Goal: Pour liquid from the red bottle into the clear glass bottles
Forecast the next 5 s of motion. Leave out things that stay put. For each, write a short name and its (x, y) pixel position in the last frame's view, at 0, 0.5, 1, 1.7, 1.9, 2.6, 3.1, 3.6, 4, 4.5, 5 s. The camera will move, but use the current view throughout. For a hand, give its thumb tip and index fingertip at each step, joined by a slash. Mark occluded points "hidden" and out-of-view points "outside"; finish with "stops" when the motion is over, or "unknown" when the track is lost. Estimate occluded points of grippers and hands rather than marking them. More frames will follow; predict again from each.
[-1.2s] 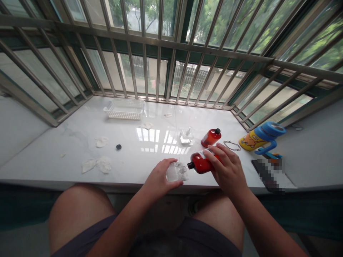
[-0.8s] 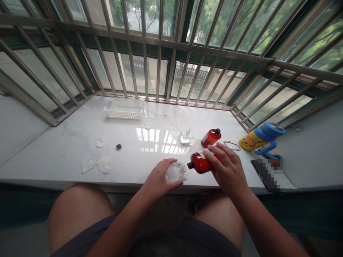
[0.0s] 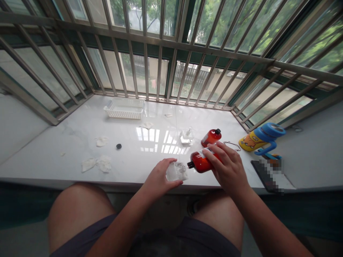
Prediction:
red bottle: (203, 162) (203, 161) (202, 161) (202, 161) (202, 161) (201, 160) (200, 160) (199, 160) stops

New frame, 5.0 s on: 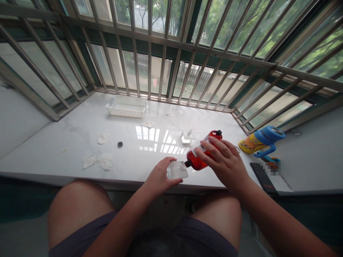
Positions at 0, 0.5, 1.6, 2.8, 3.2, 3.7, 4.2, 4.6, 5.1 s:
red bottle: (199, 158) (199, 157) (197, 156) (198, 166) (194, 163) (195, 161) stops
square clear glass bottle: (178, 170) (178, 170) (177, 170) (160, 141) (154, 124) (161, 144) (162, 154) (156, 153) (157, 153)
left hand: (180, 181)/(177, 162) (180, 181)/(176, 162) (181, 181)/(176, 162) (161, 151)/(154, 128) (154, 137)/(146, 109) (163, 153)/(153, 136) (165, 161)/(159, 147) (159, 158)/(153, 145) (153, 159)/(145, 143)
right hand: (208, 155)/(196, 151) (206, 154)/(195, 150) (204, 154)/(193, 150) (190, 169)/(201, 158) (188, 167)/(198, 156) (189, 167)/(199, 156) (189, 166)/(198, 155) (188, 166)/(197, 155) (181, 178)/(171, 172)

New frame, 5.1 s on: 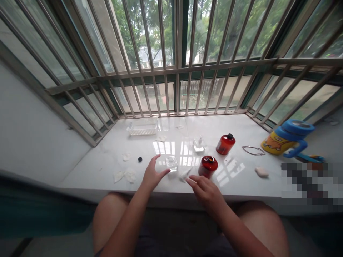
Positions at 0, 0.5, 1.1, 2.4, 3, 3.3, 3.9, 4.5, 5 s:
white bottle top with stem: (184, 177) (179, 167) (174, 155) (170, 160) stops
small black cap: (140, 159) (140, 159) (140, 159) (140, 159) (140, 159) (140, 159) (140, 159) (156, 170) (186, 190)
left hand: (168, 170)/(160, 156) (174, 169)/(170, 155) (175, 170)/(170, 155) (175, 169)/(169, 154) (175, 170)/(168, 154) (174, 173)/(166, 152) (139, 162)/(141, 161) (159, 172)/(159, 170) (187, 190)/(186, 177)
right hand: (196, 186)/(186, 180) (188, 178)/(181, 177) (174, 158)/(175, 153) (177, 171)/(180, 159) (176, 174)/(180, 161) (180, 181)/(184, 168) (189, 196)/(184, 189) (185, 200)/(179, 195) (187, 195)/(182, 185)

